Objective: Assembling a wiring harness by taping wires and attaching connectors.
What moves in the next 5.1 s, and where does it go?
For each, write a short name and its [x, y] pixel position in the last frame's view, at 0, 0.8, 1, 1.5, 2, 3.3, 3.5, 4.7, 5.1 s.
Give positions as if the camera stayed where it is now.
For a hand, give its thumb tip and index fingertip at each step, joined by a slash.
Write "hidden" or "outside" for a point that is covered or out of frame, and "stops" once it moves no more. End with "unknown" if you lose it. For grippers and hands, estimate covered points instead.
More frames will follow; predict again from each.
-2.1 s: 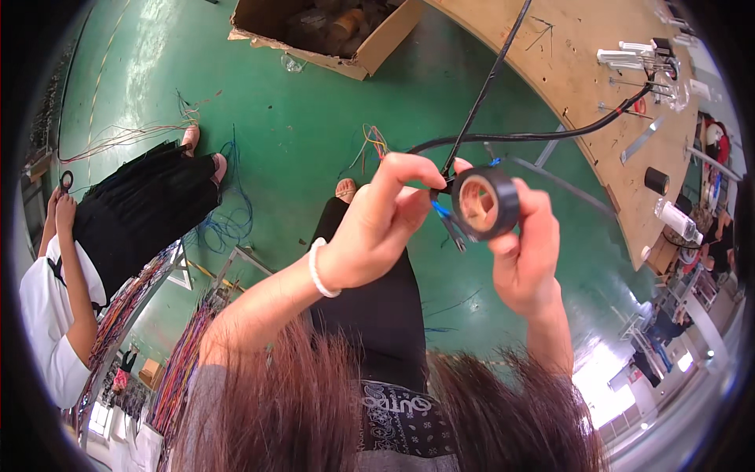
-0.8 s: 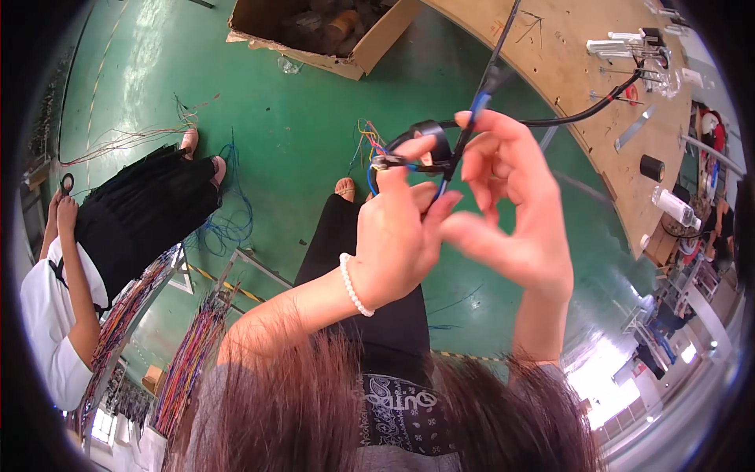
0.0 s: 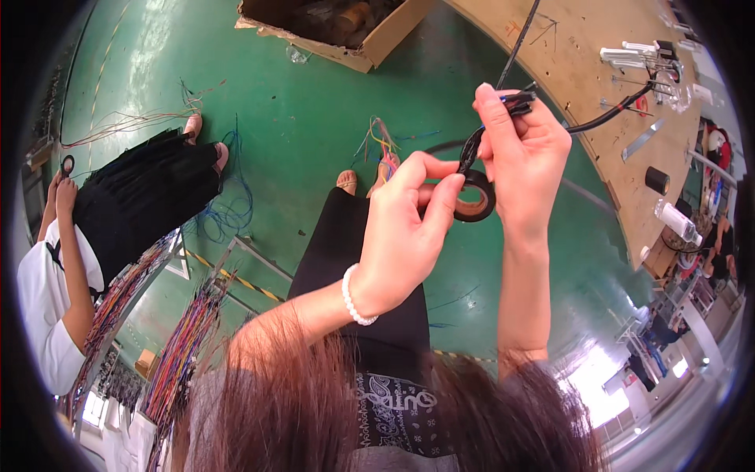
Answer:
black electrical tape roll: [472, 197] [472, 202] [428, 171] [439, 163] [439, 153] [486, 215] [444, 145] [473, 195] [452, 156]
black wiring harness with colored wires: [461, 169] [468, 195] [457, 188] [463, 177] [453, 189] [463, 182] [452, 187] [445, 198] [447, 195]
left hand: [455, 183]/[451, 174] [455, 234]/[456, 226] [461, 231]/[455, 220] [448, 187]/[443, 192] [431, 219]/[430, 228] [458, 200]/[450, 196] [452, 221]/[450, 207] [421, 238]/[433, 241] [419, 226]/[423, 232]
right hand: [490, 94]/[481, 103] [460, 233]/[488, 198] [470, 213]/[465, 185] [490, 124]/[489, 133] [509, 117]/[491, 124] [496, 235]/[488, 223] [459, 187]/[463, 149] [481, 187]/[470, 149] [490, 119]/[488, 140]

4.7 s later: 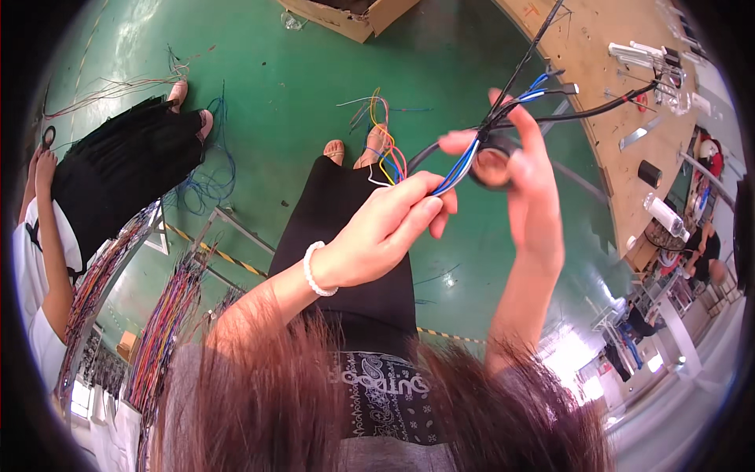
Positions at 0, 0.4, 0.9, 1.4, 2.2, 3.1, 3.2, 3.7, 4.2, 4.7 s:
black electrical tape roll: [494, 160] [474, 120] [453, 101] [453, 104] [467, 101] [475, 139] [478, 155] [450, 124] [459, 164] [434, 130]
black wiring harness with colored wires: [464, 162] [466, 158] [456, 131] [444, 122] [442, 111] [455, 124] [456, 125] [460, 142] [449, 140] [436, 150]
left hand: [437, 201]/[448, 206] [433, 189]/[437, 197] [435, 178]/[437, 182] [421, 160]/[442, 173] [424, 130]/[429, 165] [433, 148]/[424, 179] [433, 149]/[423, 179] [444, 169]/[432, 179] [427, 166]/[419, 169] [416, 177]/[413, 204]
right hand: [506, 151]/[491, 115] [520, 86]/[510, 108] [515, 36]/[490, 44] [493, 34]/[478, 44] [501, 43]/[484, 51] [485, 132]/[477, 114] [494, 134]/[477, 113] [470, 134]/[488, 120] [471, 174]/[455, 168] [462, 136]/[432, 121]

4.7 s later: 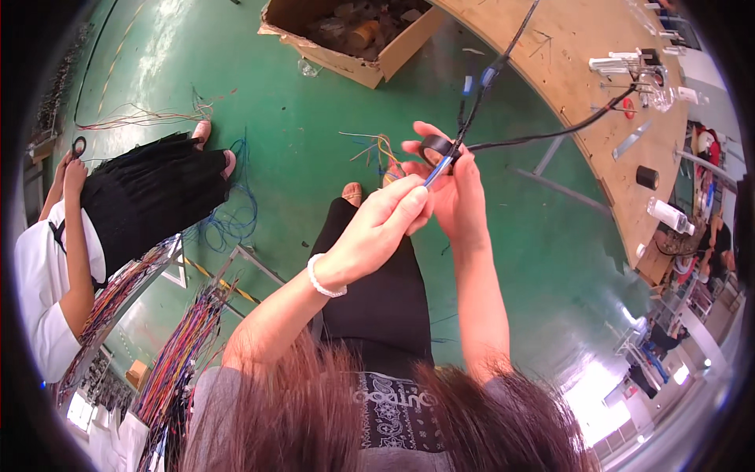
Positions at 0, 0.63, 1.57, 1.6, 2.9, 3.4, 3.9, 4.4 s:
black electrical tape roll: [438, 153] [436, 163] [421, 172] [420, 179] [401, 200] [397, 180] [402, 207] [444, 231]
black wiring harness with colored wires: [440, 169] [434, 182] [442, 208] [440, 207] [424, 216] [416, 201] [419, 198] [440, 211]
left hand: [426, 192]/[425, 217] [428, 212]/[418, 221] [430, 230]/[428, 214] [432, 230]/[432, 210] [427, 234]/[423, 225] [411, 212]/[414, 197] [416, 210]/[420, 181] [434, 221]/[441, 203]
right hand: [460, 155]/[435, 147] [453, 165]/[427, 154] [428, 174]/[456, 154] [433, 169]/[450, 155] [444, 224]/[433, 200] [401, 227]/[417, 185] [464, 229]/[457, 212] [454, 240]/[444, 229]

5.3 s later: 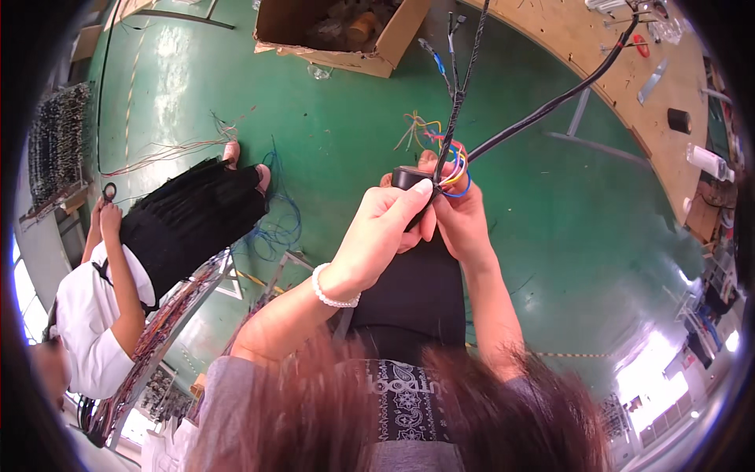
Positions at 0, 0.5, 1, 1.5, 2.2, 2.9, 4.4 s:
black electrical tape roll: [412, 182] [453, 205] [467, 161] [455, 175] [485, 180] [476, 241] outside
black wiring harness with colored wires: [435, 186] [431, 195] [439, 195] [450, 198] [450, 203] [454, 204] [428, 183]
left hand: [423, 184]/[424, 233] [427, 210]/[417, 218] [430, 211]/[415, 216] [438, 214]/[422, 225] [436, 216]/[416, 221] [442, 220]/[423, 225] [382, 199]/[383, 187]
right hand: [428, 197]/[423, 168] [434, 230]/[455, 196] [458, 171]/[480, 180] [481, 174]/[491, 183] [532, 241]/[461, 205] [491, 234]/[450, 207] outside

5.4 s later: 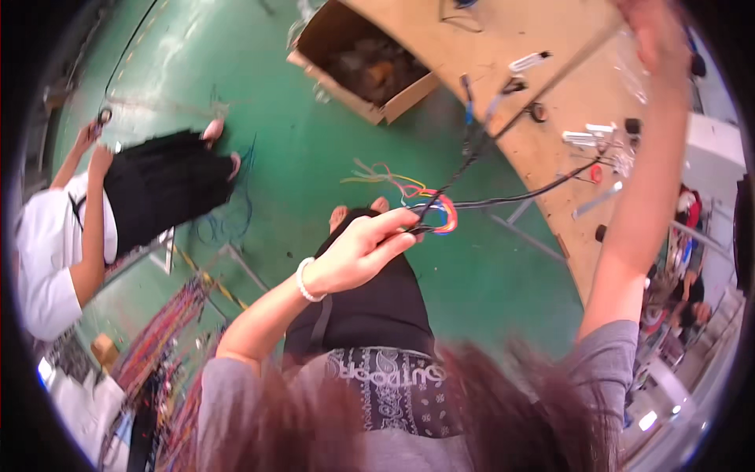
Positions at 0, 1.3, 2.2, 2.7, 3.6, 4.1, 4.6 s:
black wiring harness with colored wires: [421, 222] [378, 256] [374, 183] [362, 190] [365, 187] [368, 198] [367, 205]
steel ruler: [593, 202] [593, 194] [366, 258] [350, 264] [340, 277] [344, 289] [342, 294]
left hand: [408, 241]/[415, 231] [382, 246]/[384, 240] [379, 169]/[403, 141] [365, 179]/[399, 150] [365, 192]/[404, 146] [362, 212]/[406, 156] [363, 220]/[406, 166]

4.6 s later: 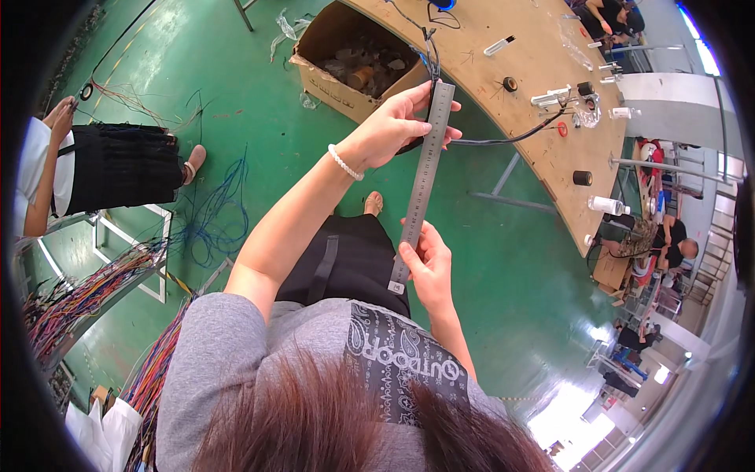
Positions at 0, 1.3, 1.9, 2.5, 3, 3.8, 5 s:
black wiring harness with colored wires: [429, 120] [424, 120] [432, 111] [451, 104] [451, 107] [448, 115] [445, 103]
steel ruler: [425, 185] [426, 186] [433, 182] [450, 186] [458, 186] [449, 186] [443, 174]
left hand: [430, 129]/[452, 92] [424, 89]/[451, 86] [435, 108]/[449, 71] [446, 117]/[457, 71] [448, 120]/[459, 74] [438, 127]/[468, 79] [431, 126]/[462, 67]
right hand: [402, 241]/[405, 220] [406, 240]/[414, 210] [408, 246]/[419, 217] [415, 254]/[424, 226] [417, 254]/[428, 226] [412, 254]/[424, 227] [418, 250]/[426, 218]

